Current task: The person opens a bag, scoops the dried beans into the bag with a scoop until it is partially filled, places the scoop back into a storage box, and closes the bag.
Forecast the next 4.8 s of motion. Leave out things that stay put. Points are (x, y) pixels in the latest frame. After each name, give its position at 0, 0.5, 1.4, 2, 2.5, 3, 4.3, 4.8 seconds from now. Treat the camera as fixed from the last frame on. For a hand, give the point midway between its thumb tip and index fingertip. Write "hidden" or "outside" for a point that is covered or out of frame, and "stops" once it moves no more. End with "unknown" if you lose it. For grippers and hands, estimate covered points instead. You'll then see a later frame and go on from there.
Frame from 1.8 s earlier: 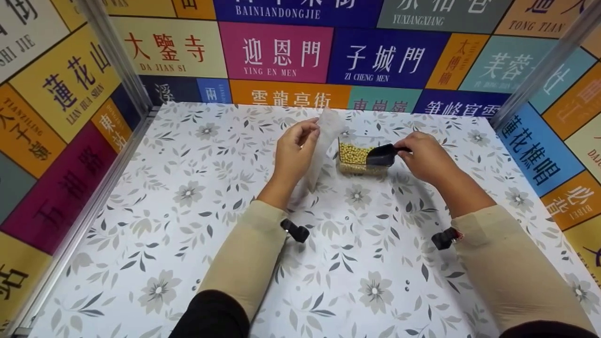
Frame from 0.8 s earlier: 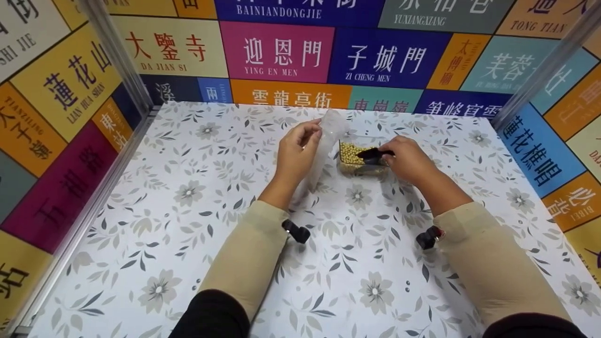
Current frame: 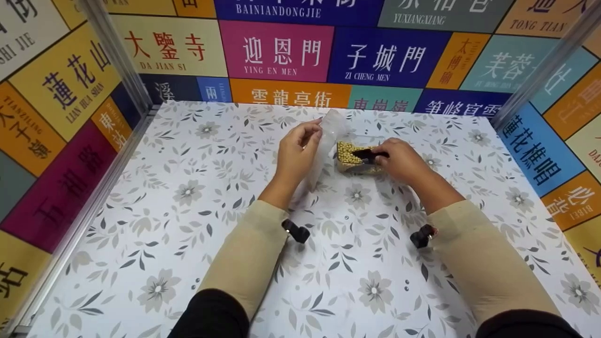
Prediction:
black plastic scoop: (366, 155) (364, 155) (371, 138) (366, 116) (357, 115) (367, 112) (367, 149) (363, 149)
right hand: (380, 151) (377, 150) (394, 134) (393, 110) (380, 109) (393, 107) (385, 141) (378, 142)

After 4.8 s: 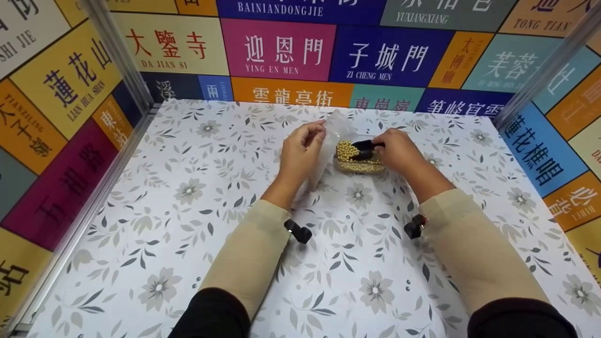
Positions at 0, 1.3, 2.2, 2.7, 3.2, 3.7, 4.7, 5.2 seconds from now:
black plastic scoop: (364, 148) (365, 145) (377, 112) (362, 115) (368, 112) (381, 127) (371, 154) (365, 155)
right hand: (379, 142) (388, 139) (403, 108) (387, 109) (394, 107) (406, 122) (389, 146) (380, 147)

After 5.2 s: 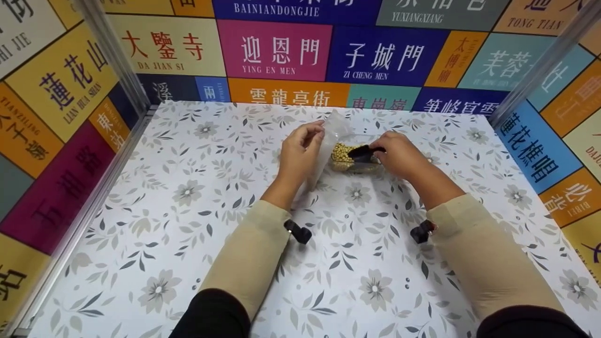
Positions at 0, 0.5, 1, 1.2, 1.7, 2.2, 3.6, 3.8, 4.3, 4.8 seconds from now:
black plastic scoop: (362, 154) (356, 154) (351, 155) (350, 155) (350, 154) (351, 154) (372, 117) (367, 117) stops
right hand: (378, 147) (370, 149) (365, 150) (365, 150) (366, 149) (372, 148) (398, 113) (394, 111) stops

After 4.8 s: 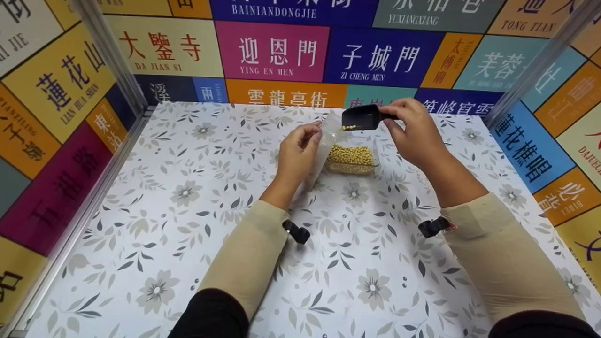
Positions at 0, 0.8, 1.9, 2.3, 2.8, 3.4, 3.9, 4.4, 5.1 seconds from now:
black plastic scoop: (362, 117) (368, 141) (350, 149) (347, 150) (348, 148) (360, 137) (370, 112) (360, 114) (358, 115)
right hand: (388, 112) (388, 134) (367, 141) (363, 142) (367, 140) (384, 133) (395, 109) (387, 108) (384, 109)

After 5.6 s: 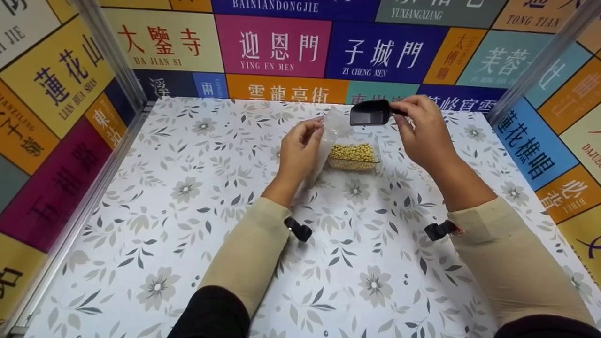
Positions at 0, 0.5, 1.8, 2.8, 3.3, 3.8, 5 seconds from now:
black plastic scoop: (371, 112) (375, 141) (352, 151) (347, 151) (349, 149) (361, 137) (359, 114)
right hand: (398, 107) (397, 131) (368, 144) (366, 145) (372, 143) (386, 131) (386, 109)

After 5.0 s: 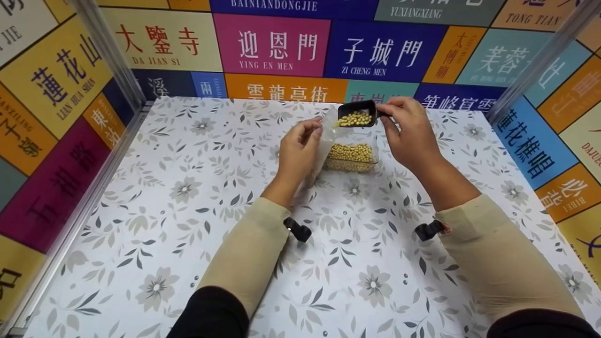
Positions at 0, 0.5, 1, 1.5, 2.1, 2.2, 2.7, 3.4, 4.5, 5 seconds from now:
black plastic scoop: (358, 114) (359, 112) (371, 107) (370, 138) (363, 144) (359, 145) (346, 148) (345, 147) (367, 121) (362, 112)
right hand: (385, 108) (385, 106) (399, 104) (391, 129) (380, 134) (376, 136) (365, 139) (365, 139) (393, 117) (389, 107)

